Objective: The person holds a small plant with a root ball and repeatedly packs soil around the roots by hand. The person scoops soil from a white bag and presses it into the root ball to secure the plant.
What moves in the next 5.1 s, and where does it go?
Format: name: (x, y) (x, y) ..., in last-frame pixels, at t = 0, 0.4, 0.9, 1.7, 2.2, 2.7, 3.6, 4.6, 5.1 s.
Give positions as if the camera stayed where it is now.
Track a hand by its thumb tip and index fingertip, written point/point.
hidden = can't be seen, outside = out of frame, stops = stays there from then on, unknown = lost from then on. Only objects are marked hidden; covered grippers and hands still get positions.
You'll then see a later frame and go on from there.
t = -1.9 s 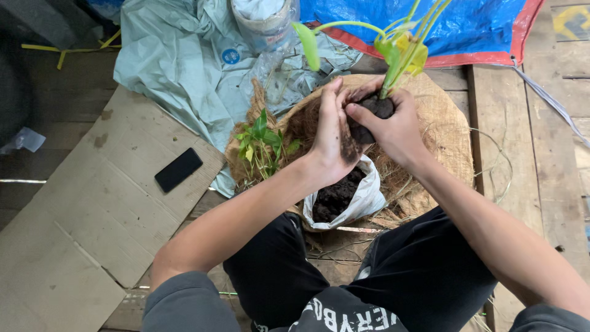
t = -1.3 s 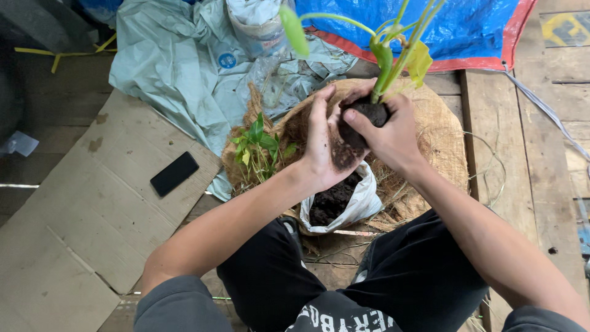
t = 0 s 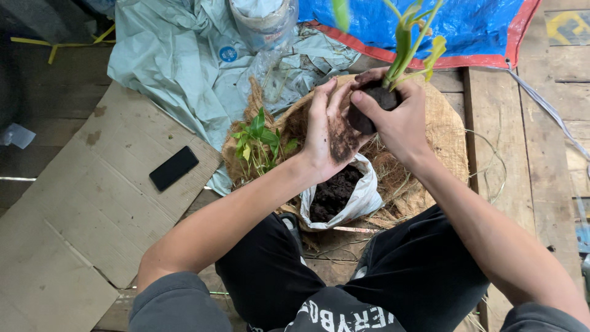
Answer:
leafy plant with soil root ball: (376, 100) (373, 108) (378, 100) (371, 99) (372, 107) (366, 104) (365, 105) (346, 118) (352, 112)
left hand: (327, 81)/(362, 80) (328, 84)/(369, 87) (326, 77)/(366, 78) (326, 73)/(363, 74) (340, 83)/(370, 90) (319, 76)/(354, 76) (328, 81)/(360, 80) (313, 85)/(352, 84) (321, 84)/(345, 87)
right hand: (355, 95)/(360, 84) (349, 125)/(349, 89) (357, 100)/(359, 86) (354, 96)/(357, 77) (351, 111)/(357, 90) (348, 116)/(358, 66) (345, 122)/(355, 87) (344, 143)/(358, 92) (347, 142)/(360, 92)

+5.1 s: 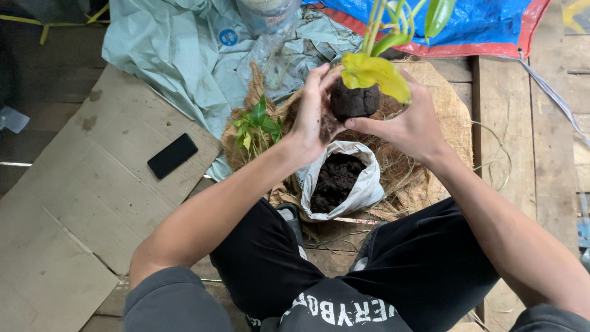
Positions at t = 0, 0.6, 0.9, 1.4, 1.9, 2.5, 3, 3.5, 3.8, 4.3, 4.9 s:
leafy plant with soil root ball: (355, 98) (344, 121) (337, 124) (342, 127) stops
left hand: (323, 66)/(348, 70) (337, 81)/(355, 90) (334, 79)/(356, 94) (338, 85)/(361, 102) (337, 85)/(361, 100) (336, 87)/(360, 104) (336, 88)/(359, 105) (341, 91)/(361, 103) (342, 88)/(363, 103) (342, 88)/(363, 105) (337, 88)/(359, 108)
right hand: (350, 130)/(365, 76) (361, 137)/(362, 93) (383, 121)/(385, 116) (356, 173)/(358, 168) (362, 172)/(352, 166) (359, 171)/(358, 161) (360, 171)/(356, 165) (335, 178)/(342, 166) (339, 207)/(333, 182) (350, 184)/(353, 173) (354, 166)/(357, 163)

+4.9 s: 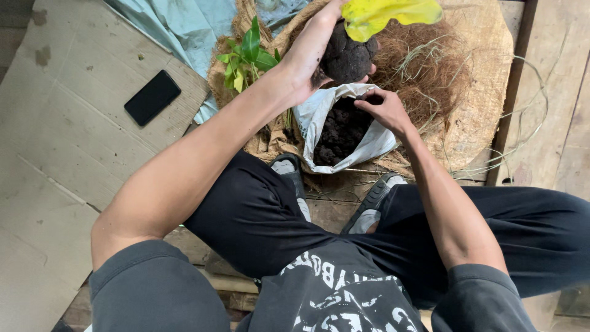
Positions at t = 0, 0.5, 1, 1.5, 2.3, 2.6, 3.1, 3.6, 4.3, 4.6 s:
leafy plant with soil root ball: (348, 57) (344, 54) (346, 55) (348, 52) (324, 18) (316, 18) (311, 19) (323, 2) outside outside
small clump of dark soil: (373, 100) (372, 98) (370, 97) (368, 96) (395, 54) (390, 59) (385, 65) outside outside outside
left hand: outside/(372, 30) outside/(368, 22) outside/(371, 23) outside/(375, 16) outside outside outside outside outside outside
right hand: (358, 104)/(361, 101) (358, 104)/(361, 101) (359, 123)/(360, 108) (354, 107)/(357, 95) (392, 51)/(379, 45) (385, 62)/(375, 52) (384, 61)/(376, 53) outside (399, 18)/outside (391, 27)/outside

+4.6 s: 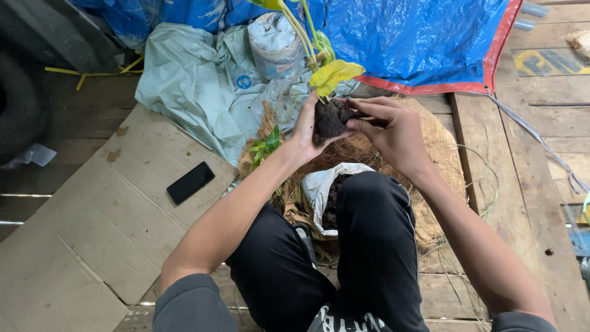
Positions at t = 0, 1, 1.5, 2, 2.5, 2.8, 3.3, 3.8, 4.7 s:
leafy plant with soil root ball: (331, 117) (329, 126) (346, 129) (347, 129) (333, 128) (331, 134) (332, 135) (334, 136) (340, 138)
left hand: (319, 89)/(343, 101) (311, 101)/(331, 101) (333, 100)/(352, 105) (337, 103)/(359, 109) (319, 101)/(343, 109) (324, 105)/(343, 116) (327, 106)/(340, 119) (327, 112)/(344, 119) (333, 111)/(352, 116)
right hand: (352, 126)/(353, 100) (347, 126)/(344, 110) (366, 127)/(364, 112) (362, 134)/(362, 121) (352, 138)/(347, 117) (356, 144)/(351, 125) (356, 140)/(345, 125) (349, 150)/(349, 129) (354, 142)/(355, 108)

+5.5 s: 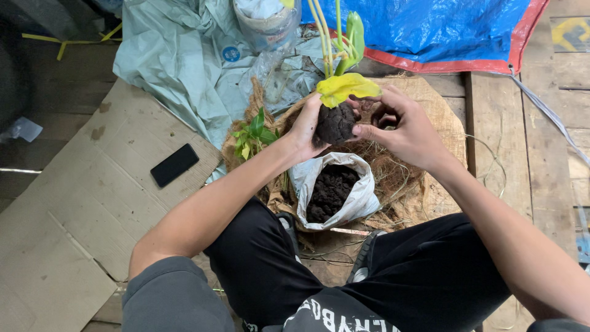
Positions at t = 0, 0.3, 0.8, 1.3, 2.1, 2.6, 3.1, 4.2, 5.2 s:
leafy plant with soil root ball: (336, 121) (337, 122) (341, 124) (344, 129) (338, 124) (335, 120) (339, 118) (338, 119) (344, 121)
left hand: (331, 88)/(354, 99) (332, 90)/(356, 98) (340, 95)/(361, 104) (345, 96)/(365, 114) (336, 94)/(355, 105) (326, 87)/(352, 94) (326, 85)/(354, 92) (331, 87)/(352, 87) (336, 90)/(356, 89)
right hand: (354, 133)/(356, 103) (354, 133)/(356, 96) (359, 138)/(363, 82) (366, 141)/(369, 87) (366, 131)/(374, 87) (363, 132)/(365, 97) (354, 133)/(348, 102) (365, 126)/(359, 109) (367, 120)/(368, 108)

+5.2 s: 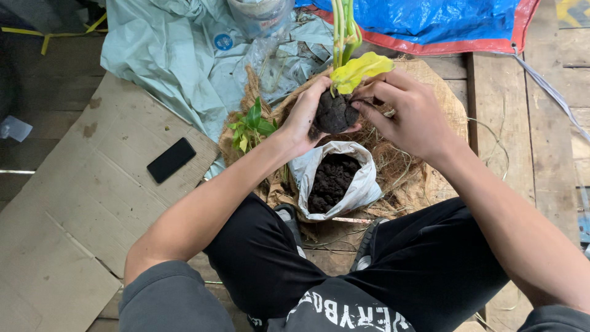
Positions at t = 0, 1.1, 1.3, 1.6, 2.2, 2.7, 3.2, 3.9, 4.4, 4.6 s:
leafy plant with soil root ball: (336, 111) (335, 108) (335, 109) (337, 110) (340, 117) (331, 108) (336, 118) (336, 125) (352, 98) (357, 93)
left hand: (328, 78)/(349, 75) (321, 70)/(351, 77) (321, 71)/(350, 76) (323, 73)/(353, 78) (335, 81)/(360, 96) (323, 75)/(345, 81) (331, 83)/(351, 91) (327, 74)/(356, 90) (331, 69)/(358, 70) (332, 70)/(352, 74)
right hand: (360, 109)/(361, 96) (358, 126)/(355, 93) (353, 124)/(350, 88) (356, 127)/(367, 96) (367, 126)/(371, 74) (375, 110)/(378, 55) (355, 134)/(359, 84) (352, 147)/(353, 97) (326, 104)/(338, 77) (335, 91)/(344, 72)

